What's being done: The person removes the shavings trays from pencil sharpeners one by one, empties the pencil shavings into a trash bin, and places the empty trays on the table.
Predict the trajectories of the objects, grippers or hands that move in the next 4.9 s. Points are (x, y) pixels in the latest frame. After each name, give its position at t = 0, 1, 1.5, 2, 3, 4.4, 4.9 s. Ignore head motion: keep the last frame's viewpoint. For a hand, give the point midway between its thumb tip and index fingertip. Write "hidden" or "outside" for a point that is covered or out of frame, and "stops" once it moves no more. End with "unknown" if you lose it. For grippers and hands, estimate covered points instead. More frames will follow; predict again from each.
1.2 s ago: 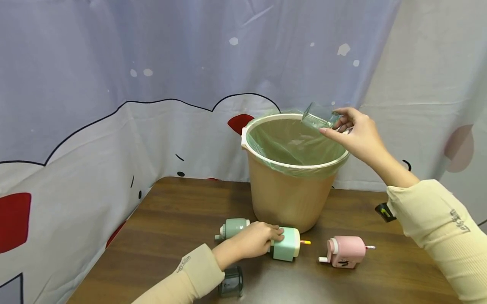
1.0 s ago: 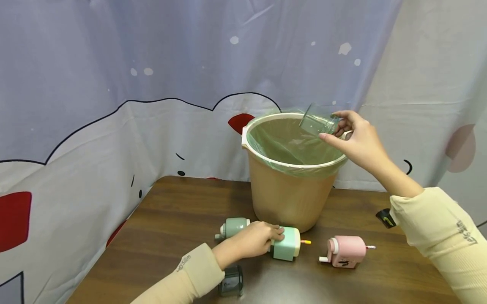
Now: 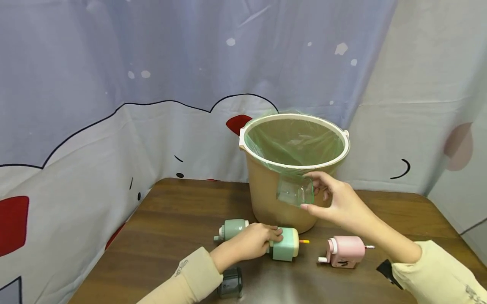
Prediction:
clear green shavings tray: (295, 189) (286, 260) (282, 272) (280, 280) (282, 284) stops
pink pencil sharpener: (346, 252) (346, 252) (346, 252) (346, 252) (346, 252) (358, 251) (359, 240)
left hand: (273, 235) (271, 234) (272, 235) (271, 234) (278, 235) (350, 248) (351, 238)
right hand: (299, 190) (289, 257) (284, 271) (284, 277) (311, 277) (353, 247) (356, 244)

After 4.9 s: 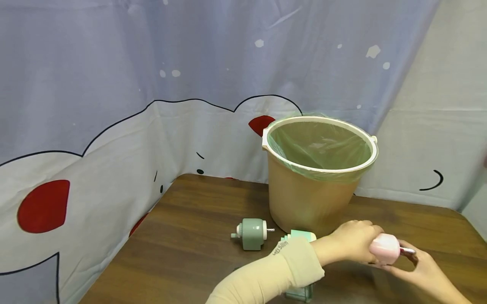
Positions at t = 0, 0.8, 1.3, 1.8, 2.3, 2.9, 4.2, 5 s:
pink pencil sharpener: (383, 250) (375, 249) (372, 246) (366, 243) (364, 241) (368, 243) (366, 243) (371, 253)
clear pink shavings tray: hidden hidden hidden (380, 252) (380, 250) (383, 252) (394, 252) (431, 221)
left hand: (374, 248) (369, 245) (364, 243) (358, 242) (355, 241) (359, 242) (356, 241) (363, 250)
right hand: (379, 254) (376, 256) (371, 251) (368, 249) (366, 245) (373, 248) (394, 250) (437, 220)

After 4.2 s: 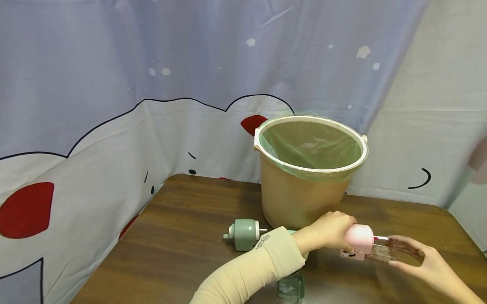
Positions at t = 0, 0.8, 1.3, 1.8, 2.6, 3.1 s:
pink pencil sharpener: (357, 241) (361, 251) (368, 266) (368, 265) (364, 262) (364, 262)
clear pink shavings tray: (384, 250) (420, 219) (407, 208) (403, 203) (396, 182) (395, 169)
left hand: (347, 240) (354, 249) (361, 262) (360, 260) (350, 238) (267, 176)
right hand: (384, 248) (425, 218) (413, 211) (407, 207) (401, 185) (400, 172)

